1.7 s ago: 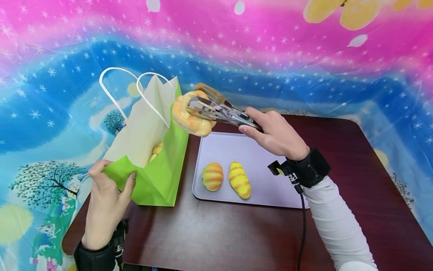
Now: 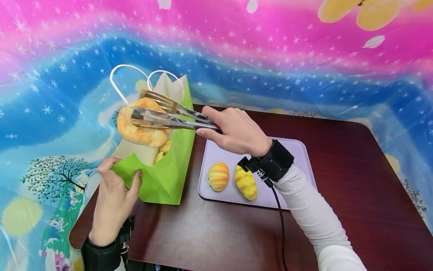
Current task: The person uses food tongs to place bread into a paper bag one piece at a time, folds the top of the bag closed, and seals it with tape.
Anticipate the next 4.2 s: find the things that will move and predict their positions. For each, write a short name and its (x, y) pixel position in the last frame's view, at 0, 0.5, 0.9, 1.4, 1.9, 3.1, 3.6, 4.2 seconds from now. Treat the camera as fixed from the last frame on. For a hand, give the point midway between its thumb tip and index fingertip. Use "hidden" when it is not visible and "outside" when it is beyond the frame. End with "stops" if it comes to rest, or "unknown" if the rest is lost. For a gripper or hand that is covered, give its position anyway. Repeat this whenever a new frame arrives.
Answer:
metal food tongs: (172, 117) (169, 123) (169, 127) (173, 124) (196, 120) (266, 175) (267, 187) (266, 187)
round golden bread: (143, 123) (143, 131) (145, 134) (167, 144) stops
right hand: (201, 128) (200, 132) (200, 135) (201, 133) (224, 133) (283, 188) (284, 198) (281, 201)

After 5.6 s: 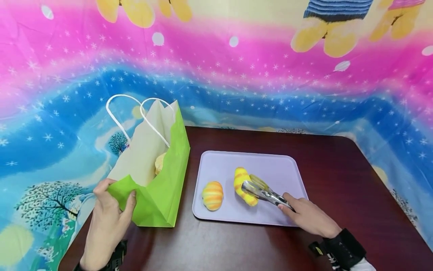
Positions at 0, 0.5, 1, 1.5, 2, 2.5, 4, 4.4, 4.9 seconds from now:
metal food tongs: (265, 193) (273, 181) (278, 166) (277, 158) (274, 148) (271, 141) (226, 123) (213, 122) (193, 125)
long yellow striped croissant: (246, 187) (252, 173) (256, 157) (253, 147) (250, 137) (248, 130) (199, 112) (184, 112) (160, 115)
right hand: (281, 208) (287, 196) (292, 183) (293, 177) (290, 169) (289, 162) (248, 143) (237, 142) (219, 143)

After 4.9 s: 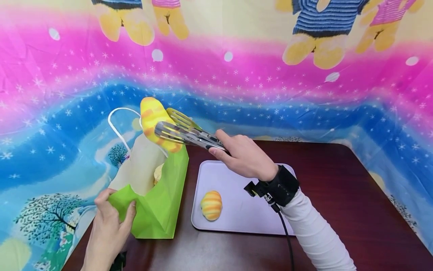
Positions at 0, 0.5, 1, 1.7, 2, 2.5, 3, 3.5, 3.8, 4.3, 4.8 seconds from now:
metal food tongs: (191, 134) (175, 140) (169, 151) (167, 155) (166, 158) (172, 156) (190, 151) (214, 154) (222, 156) (229, 166) (230, 181)
long yellow striped croissant: (159, 125) (142, 132) (138, 147) (135, 152) (136, 155) hidden hidden hidden hidden hidden hidden
right hand: (215, 150) (201, 153) (195, 163) (192, 166) (192, 168) (198, 167) (214, 165) (234, 170) (242, 173) (247, 182) (247, 192)

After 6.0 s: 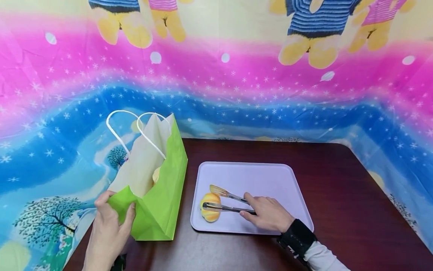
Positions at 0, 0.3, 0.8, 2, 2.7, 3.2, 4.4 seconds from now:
metal food tongs: (229, 202) (230, 203) (229, 200) (237, 195) (228, 188) (220, 189) (226, 187)
right hand: (243, 209) (243, 208) (245, 207) (251, 193) (240, 181) (225, 177) (236, 182)

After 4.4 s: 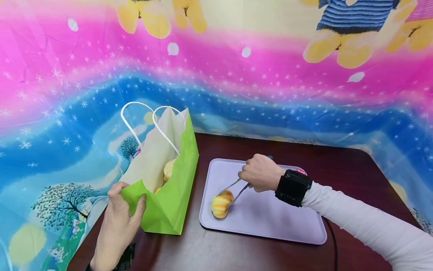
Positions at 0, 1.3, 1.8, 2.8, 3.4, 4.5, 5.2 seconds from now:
metal food tongs: (238, 187) (249, 174) (244, 166) (225, 154) (214, 152) (193, 148) (188, 153)
small orange striped bun: (221, 204) (216, 178) (211, 167) (191, 151) (180, 149) (154, 148) (150, 154)
right hand: (250, 183) (265, 178) (264, 172) (243, 160) (234, 157) (217, 154) (210, 157)

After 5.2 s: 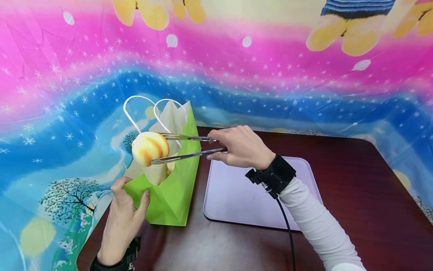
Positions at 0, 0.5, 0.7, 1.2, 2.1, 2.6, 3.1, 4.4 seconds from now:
metal food tongs: (189, 147) (188, 148) (188, 147) (189, 148) (194, 146) (198, 144) (217, 139) (271, 148)
small orange striped bun: (150, 149) (150, 150) (150, 150) (151, 151) (177, 152) stops
right hand: (211, 151) (210, 153) (210, 153) (211, 153) (213, 147) (216, 147) (235, 146) (284, 164)

